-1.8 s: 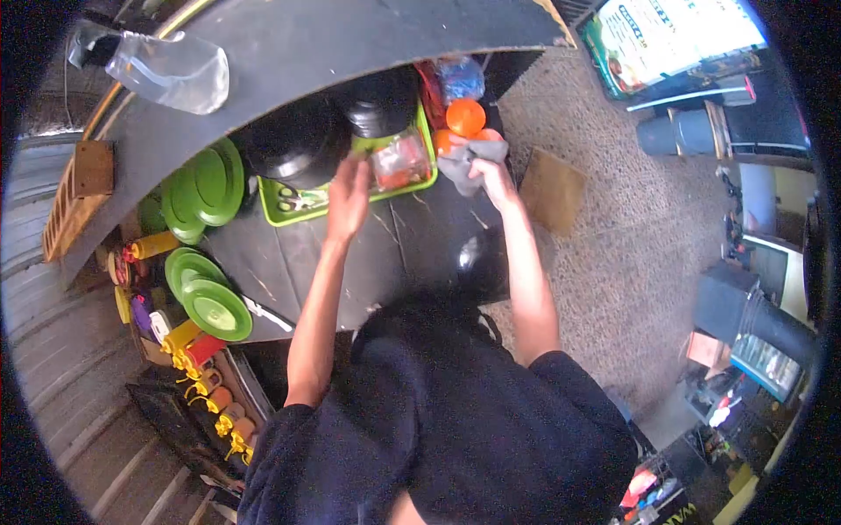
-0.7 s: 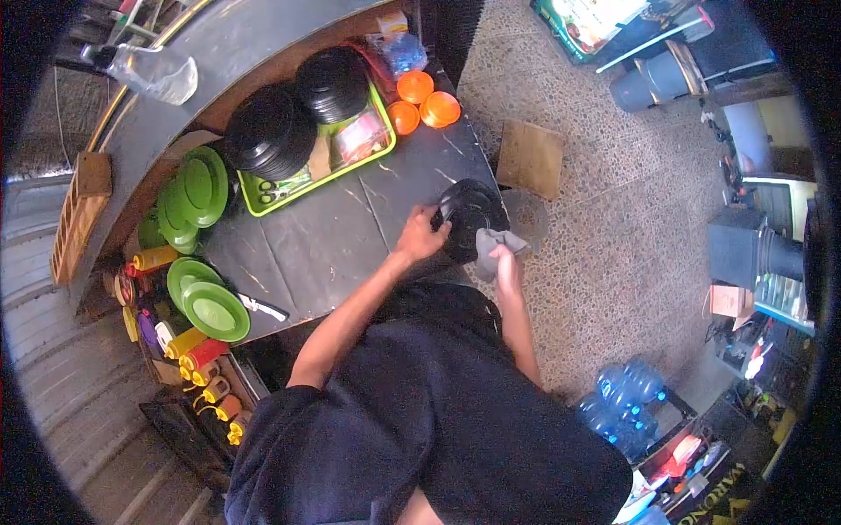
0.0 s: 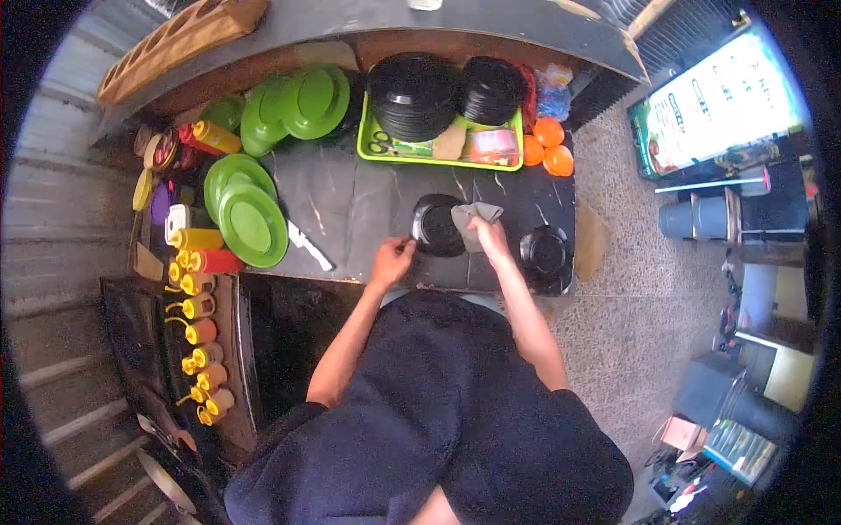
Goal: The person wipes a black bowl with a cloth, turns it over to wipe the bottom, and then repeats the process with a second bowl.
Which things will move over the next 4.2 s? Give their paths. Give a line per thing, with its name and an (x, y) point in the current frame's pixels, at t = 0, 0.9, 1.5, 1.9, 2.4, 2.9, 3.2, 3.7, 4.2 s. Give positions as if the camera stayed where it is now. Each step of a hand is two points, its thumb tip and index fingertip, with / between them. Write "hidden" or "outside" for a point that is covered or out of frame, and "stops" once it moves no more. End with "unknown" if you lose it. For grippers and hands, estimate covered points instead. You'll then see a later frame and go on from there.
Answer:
gray cloth: (473, 220) (427, 233) (447, 216) (440, 240) (422, 203) (458, 233) (453, 259) (423, 204) (409, 252)
left hand: (413, 241)/(409, 237) (429, 255)/(415, 207) (429, 254)/(414, 207) (426, 253)/(407, 207) (426, 252)/(406, 208) unknown
right hand: (471, 224)/(468, 219) (433, 240)/(424, 217) (450, 223)/(444, 205) (445, 245)/(434, 231) (438, 210)/(415, 190) (468, 251)/(464, 221) (461, 269)/(454, 249) (435, 212)/(423, 194) (423, 256)/(402, 236)

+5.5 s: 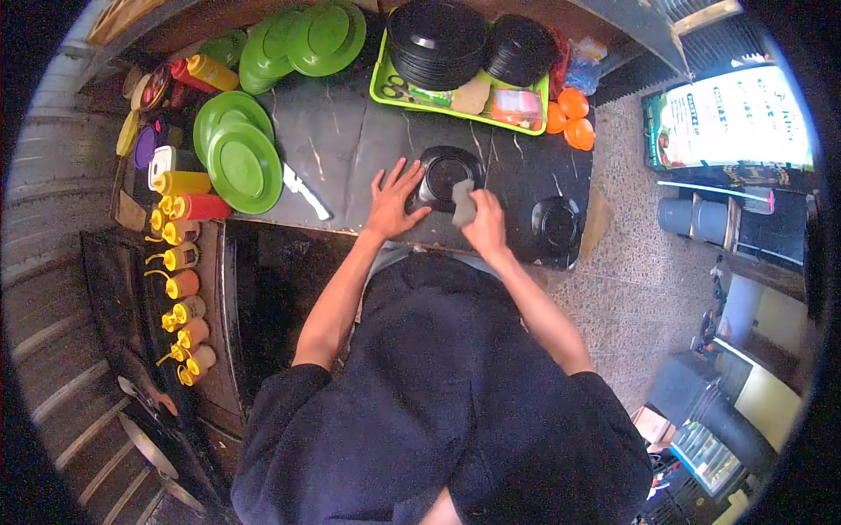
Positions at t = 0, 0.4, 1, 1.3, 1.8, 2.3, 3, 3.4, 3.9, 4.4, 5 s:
gray cloth: (463, 203) (427, 214) (475, 183) (485, 205) (487, 198) (511, 197) (507, 194) (457, 172) (463, 176) (470, 166) (481, 187)
left hand: (427, 211)/(422, 169) (424, 213)/(423, 170) (432, 208)/(423, 168) (434, 206)/(426, 165) (426, 171)/(421, 175) (412, 155)/(420, 159) (444, 208)/(427, 159) (447, 217)/(434, 159) stops
right hand: (467, 214)/(471, 195) (439, 218)/(433, 198) (479, 198)/(480, 177) (487, 200)/(487, 194) (489, 190)/(483, 183) (520, 187)/(515, 182) (505, 184)/(505, 182) (466, 183)/(462, 161) (473, 188)/(467, 167) (483, 178)/(474, 152) (486, 199)/(480, 177)

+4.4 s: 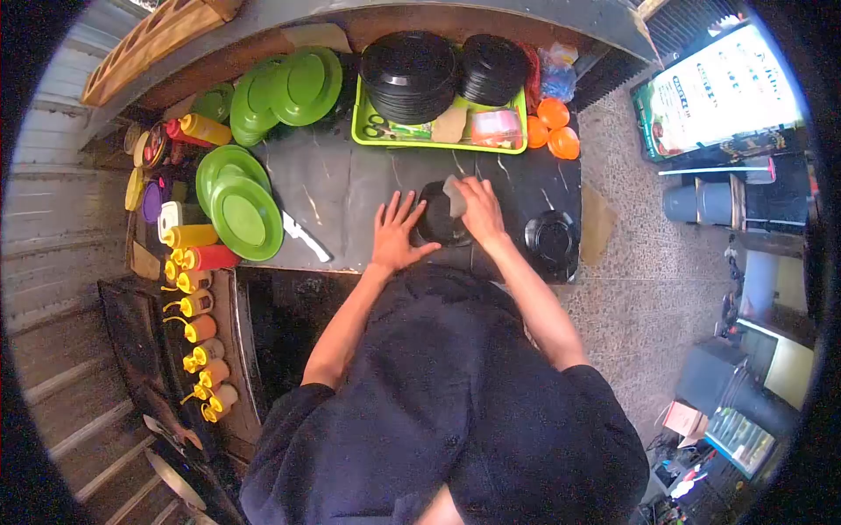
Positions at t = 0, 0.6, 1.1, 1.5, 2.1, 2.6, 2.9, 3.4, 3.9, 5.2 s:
gray cloth: (455, 196) (467, 214) (436, 217) (440, 239) (480, 198) (467, 241) (453, 236) (501, 227) (497, 219) (543, 120)
black square bowl: (445, 214) (449, 216) (449, 215) (448, 213) (448, 214) (449, 214) (450, 213) (450, 213) (445, 208) (495, 97)
left hand: (439, 247)/(425, 201) (439, 247)/(420, 196) (438, 250)/(417, 198) (436, 250)/(416, 199) (440, 247)/(418, 198) (441, 247)/(421, 198) (441, 248)/(421, 197) (421, 215)/(410, 204) (408, 197)/(412, 205) (479, 89)/(466, 85)
right hand: (469, 206)/(456, 182) (474, 226)/(465, 205) (444, 224)/(430, 197) (448, 243)/(425, 227) (488, 208)/(469, 197) (477, 244)/(460, 232) (455, 243)/(445, 227) (496, 214)/(496, 208) (499, 206)/(489, 203) (544, 106)/(545, 104)

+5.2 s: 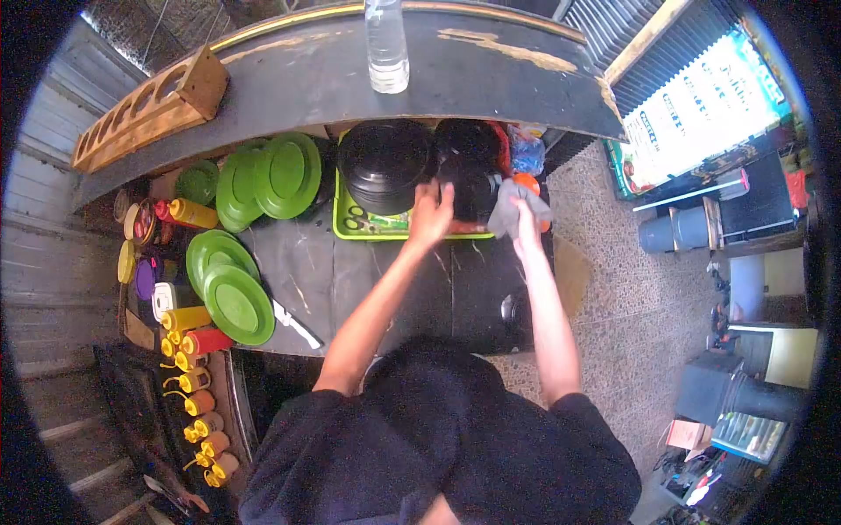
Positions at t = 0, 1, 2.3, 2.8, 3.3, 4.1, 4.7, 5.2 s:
gray cloth: (513, 207) (506, 156) (541, 345) (532, 341) (471, 304) (474, 292) (441, 279) (462, 287)
black square bowl: (467, 190) (467, 149) hidden hidden hidden hidden hidden hidden
black square bowl: (520, 312) (520, 312) (527, 314) (524, 313) (433, 298) (427, 303) stops
left hand: (451, 187)/(439, 180) (456, 117)/(445, 116) (513, 291)/(505, 282) (516, 285)/(511, 291) (405, 302)/(406, 309) (403, 322)/(387, 288) (423, 327)/(403, 279) (418, 329)/(396, 282)
right hand: (513, 195)/(515, 189) (494, 145)/(493, 145) (557, 335)/(550, 329) (545, 333)/(541, 328) (470, 296)/(469, 288) (465, 287)/(467, 276) (449, 288)/(440, 267) (465, 294)/(465, 278)

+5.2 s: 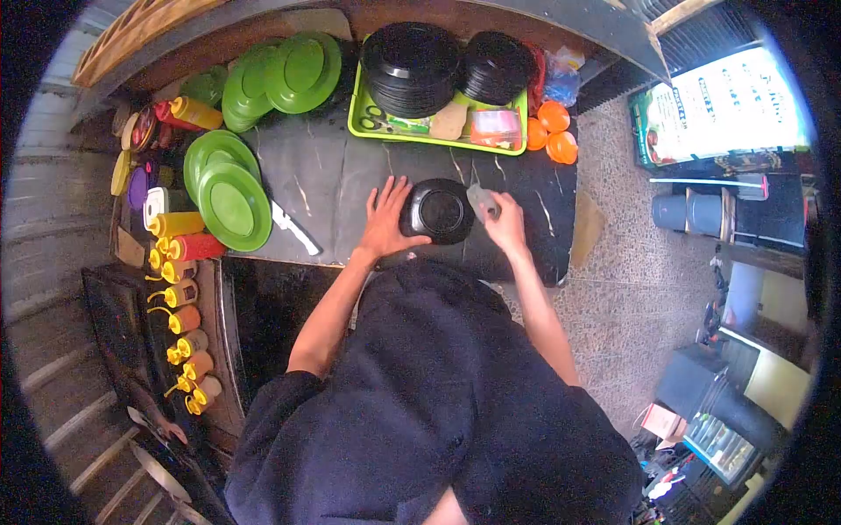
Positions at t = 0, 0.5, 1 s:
gray cloth: (481, 201) (423, 199) (417, 232)
right hand: (484, 209)/(485, 191) (434, 200)/(419, 186) (432, 232)/(413, 219)

